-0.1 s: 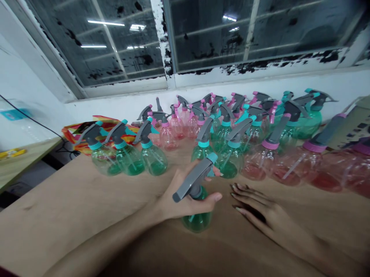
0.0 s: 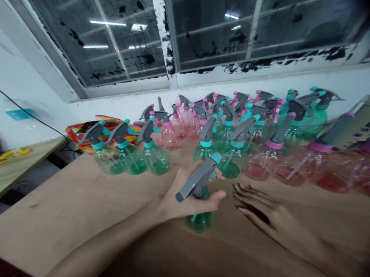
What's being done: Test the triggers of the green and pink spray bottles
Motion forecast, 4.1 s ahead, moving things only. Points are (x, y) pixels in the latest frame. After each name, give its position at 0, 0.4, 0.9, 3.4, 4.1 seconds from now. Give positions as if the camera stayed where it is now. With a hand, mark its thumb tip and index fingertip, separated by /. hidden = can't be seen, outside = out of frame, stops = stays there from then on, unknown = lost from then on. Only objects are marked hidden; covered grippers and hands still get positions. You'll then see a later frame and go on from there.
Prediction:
left hand: (221, 194)/(219, 178) (219, 190)/(219, 171) (221, 193)/(222, 162) (213, 188)/(216, 174) unknown

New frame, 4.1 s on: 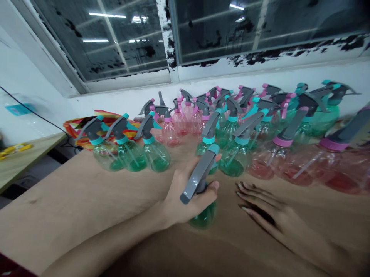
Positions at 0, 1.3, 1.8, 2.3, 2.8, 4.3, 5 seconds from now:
green spray bottle: hidden (200, 201) (201, 205) (190, 199) (180, 159) (178, 150) (178, 150)
green spray bottle: (208, 143) (208, 143) (208, 143) (208, 143) (208, 143) (212, 275) (231, 249)
right hand: (249, 213)/(237, 196) (248, 212)/(237, 195) (249, 211)/(237, 196) (249, 210)/(237, 194) (247, 195)/(239, 181) (199, 257)/(217, 219) (256, 219)/(247, 194)

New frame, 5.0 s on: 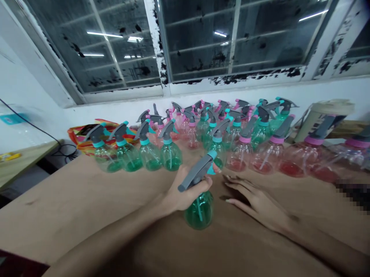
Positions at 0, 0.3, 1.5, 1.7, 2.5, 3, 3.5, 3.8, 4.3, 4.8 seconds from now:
green spray bottle: (198, 199) (198, 182) (193, 172) stops
left hand: (210, 181)/(214, 179) (209, 169)/(214, 165) unknown

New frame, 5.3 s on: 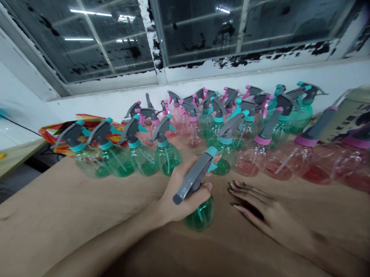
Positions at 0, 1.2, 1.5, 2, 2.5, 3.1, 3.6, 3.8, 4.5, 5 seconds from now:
green spray bottle: (198, 200) (197, 200) (197, 199) (197, 199) (196, 162) (194, 154) (193, 149) stops
green spray bottle: (224, 152) (224, 152) (224, 152) (224, 152) (224, 152) (224, 152) (224, 152) (221, 153) (220, 218) (216, 249)
left hand: (209, 185)/(217, 164) (213, 182)/(220, 167) (211, 182)/(216, 164) (213, 197)/(198, 160) (168, 203)/(169, 193) (171, 208)/(174, 200) (171, 209)/(174, 202) (171, 207)/(174, 202) (242, 221)/(228, 172) (225, 219)/(240, 194)
right hand: (240, 209)/(230, 192) (240, 209)/(229, 193) (240, 210)/(230, 191) (188, 223)/(204, 187) (188, 176)/(204, 154) (188, 165)/(203, 141) (220, 153)/(236, 137) (214, 149)/(231, 141) (214, 230)/(226, 194) (251, 225)/(239, 194)

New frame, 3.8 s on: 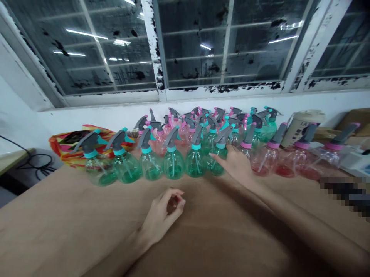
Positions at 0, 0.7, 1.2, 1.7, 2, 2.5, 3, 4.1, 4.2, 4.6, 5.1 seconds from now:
green spray bottle: (218, 156) (225, 199) (227, 214) (229, 194) (229, 188) (224, 181) stops
left hand: (182, 201)/(184, 197) (241, 194)/(228, 163) (229, 194)/(237, 175) (236, 180)/(239, 177) (234, 175)/(243, 167) (232, 170)/(238, 161) (230, 171)/(233, 166) (231, 171)/(236, 161) (231, 171)/(235, 163) (230, 171)/(232, 170) (231, 170)/(234, 161)
right hand: (213, 153)/(224, 147) (221, 207)/(226, 184) (246, 205)/(235, 185) (248, 199)/(238, 184) (249, 200)/(238, 184) stops

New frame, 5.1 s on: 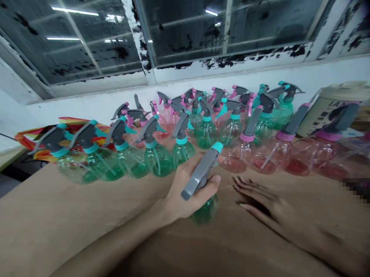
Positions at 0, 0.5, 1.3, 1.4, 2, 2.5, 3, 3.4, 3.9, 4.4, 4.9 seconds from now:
green spray bottle: (203, 194) (204, 194) (204, 194) (204, 194) (204, 194) (203, 195) (204, 194) (205, 195) (210, 196) (215, 159) (209, 151)
left hand: (217, 178)/(223, 164) (216, 177)/(221, 167) (218, 178)/(222, 163) (219, 178)/(221, 162) (212, 180)/(219, 162) (213, 180)/(223, 165) (215, 176)/(221, 163) (223, 175)/(221, 156) (229, 195)/(210, 149) (186, 202)/(187, 193) (187, 205)/(190, 197)
right hand: (246, 207)/(235, 186) (246, 207)/(235, 185) (246, 207)/(235, 185) (246, 207)/(235, 185) (246, 207)/(235, 186) (246, 207)/(235, 186) (246, 206)/(235, 184) (235, 225)/(229, 188) (203, 209)/(209, 184) (206, 166)/(222, 150) (203, 158)/(220, 138)

